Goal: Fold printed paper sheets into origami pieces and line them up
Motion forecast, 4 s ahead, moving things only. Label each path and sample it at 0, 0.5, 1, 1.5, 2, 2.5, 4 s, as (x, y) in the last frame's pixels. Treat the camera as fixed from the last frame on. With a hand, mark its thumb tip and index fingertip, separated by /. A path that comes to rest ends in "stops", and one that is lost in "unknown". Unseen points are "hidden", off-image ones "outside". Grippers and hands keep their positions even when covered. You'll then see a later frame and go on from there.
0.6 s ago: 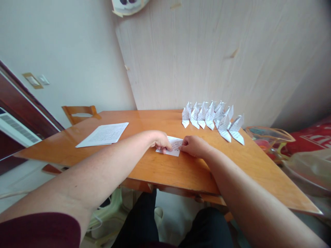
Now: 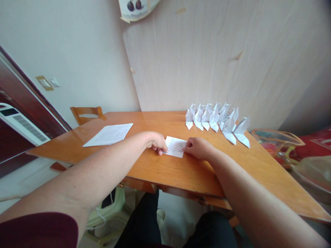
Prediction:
left hand: (168, 155)/(165, 153) (164, 156)/(159, 152) (161, 156)/(156, 152) (175, 147)/(177, 148) (177, 148)/(180, 150) (182, 151)/(178, 150) (173, 139)/(171, 140)
right hand: (185, 150)/(189, 150) (185, 150)/(189, 150) (185, 150)/(189, 150) (186, 150)/(189, 150) (188, 150)/(189, 150) (188, 150)/(189, 150) (190, 141)/(190, 142)

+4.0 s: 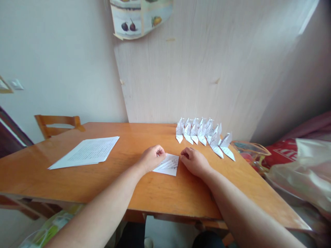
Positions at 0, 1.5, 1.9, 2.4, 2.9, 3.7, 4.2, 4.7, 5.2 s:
left hand: (166, 155)/(163, 156) (161, 141)/(170, 150) (166, 153)/(166, 151) (167, 154)/(167, 155) (163, 156)/(159, 150) (158, 168)/(163, 170) (160, 168)/(164, 170) (170, 169)/(162, 172) (169, 166)/(163, 172)
right hand: (183, 157)/(182, 157) (179, 150)/(183, 155) (180, 149)/(182, 157) (179, 157)/(177, 155) (176, 163)/(172, 153) (170, 176)/(166, 172) (169, 168)/(170, 172) (180, 161)/(179, 162) (190, 170)/(186, 173)

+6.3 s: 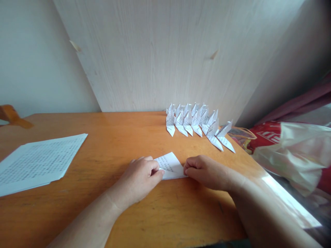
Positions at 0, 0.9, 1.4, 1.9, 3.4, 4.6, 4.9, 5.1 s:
left hand: (162, 171)/(153, 180) (162, 170)/(153, 179) (162, 169)/(154, 176) (163, 171)/(157, 174) (162, 172)/(170, 176) (176, 173)/(166, 171) stops
right hand: (190, 171)/(189, 178) (184, 174)/(190, 177) (184, 173)/(191, 177) (185, 173)/(191, 177) (185, 173)/(191, 177) (192, 173)/(198, 174) (192, 164)/(191, 168) (191, 183)/(178, 169)

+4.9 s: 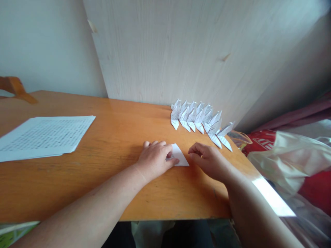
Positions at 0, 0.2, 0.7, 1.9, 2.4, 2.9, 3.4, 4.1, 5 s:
partly folded printed paper: (178, 156) (177, 156) (176, 156) (170, 156) stops
left hand: (178, 162)/(169, 158) (178, 161)/(169, 158) (171, 159)/(169, 158) (158, 161)/(169, 158) (155, 162)/(169, 158) (159, 163)/(168, 159) (159, 162)/(168, 159) (158, 161)/(168, 158) (159, 163)/(164, 151)
right hand: (193, 155)/(191, 158) (191, 170)/(180, 157) (185, 177)/(180, 170) (180, 166)/(180, 163) (173, 165)/(178, 166) (165, 165)/(175, 168) (161, 164)/(172, 167) (160, 164)/(171, 167) (163, 161)/(173, 165)

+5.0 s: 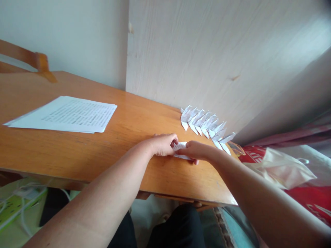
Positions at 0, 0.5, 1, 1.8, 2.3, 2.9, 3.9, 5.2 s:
left hand: (174, 155)/(177, 146) (174, 154)/(178, 154) (179, 155)/(177, 154) (175, 154)/(177, 153) (176, 154)/(176, 153) (176, 154)/(176, 152) (176, 148)/(176, 146) (183, 151)/(181, 150)
right hand: (176, 153)/(184, 159) (182, 154)/(188, 159) (182, 158)/(188, 159) (194, 161)/(200, 161) (198, 163)/(200, 161) (201, 160)/(200, 157) (204, 154)/(204, 153) (204, 152)/(205, 152)

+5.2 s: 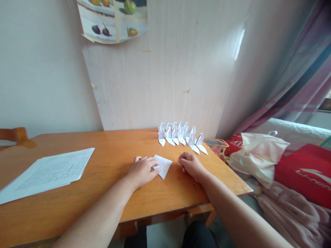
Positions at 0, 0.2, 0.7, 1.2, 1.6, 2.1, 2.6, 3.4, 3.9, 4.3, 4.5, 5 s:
partly folded printed paper: (162, 166) (162, 166) (159, 170) (157, 172) stops
paper origami crane: (200, 143) (200, 143) (200, 143) (200, 143) (200, 143) (200, 143) (206, 136) (180, 142) (178, 145) (172, 148) (169, 150) (167, 150)
left hand: (160, 169)/(159, 168) (161, 172)/(159, 167) (155, 172)/(156, 172) (159, 161)/(159, 161) (158, 162)/(160, 163) (158, 162)/(160, 164) (158, 161)/(160, 161) (161, 152)/(162, 154) (166, 155)/(164, 156) (169, 158)/(166, 154) (169, 158)/(167, 155) (168, 156)/(164, 158)
right hand: (179, 162)/(180, 161) (179, 162)/(180, 161) (179, 163)/(180, 162) (183, 153)/(183, 153) (197, 134)/(197, 130) (204, 139)/(203, 137) (210, 133)/(212, 133) (182, 138)/(182, 137) (180, 140)/(179, 140) (174, 146)/(174, 144) (172, 149)/(170, 149) (168, 151)/(167, 149)

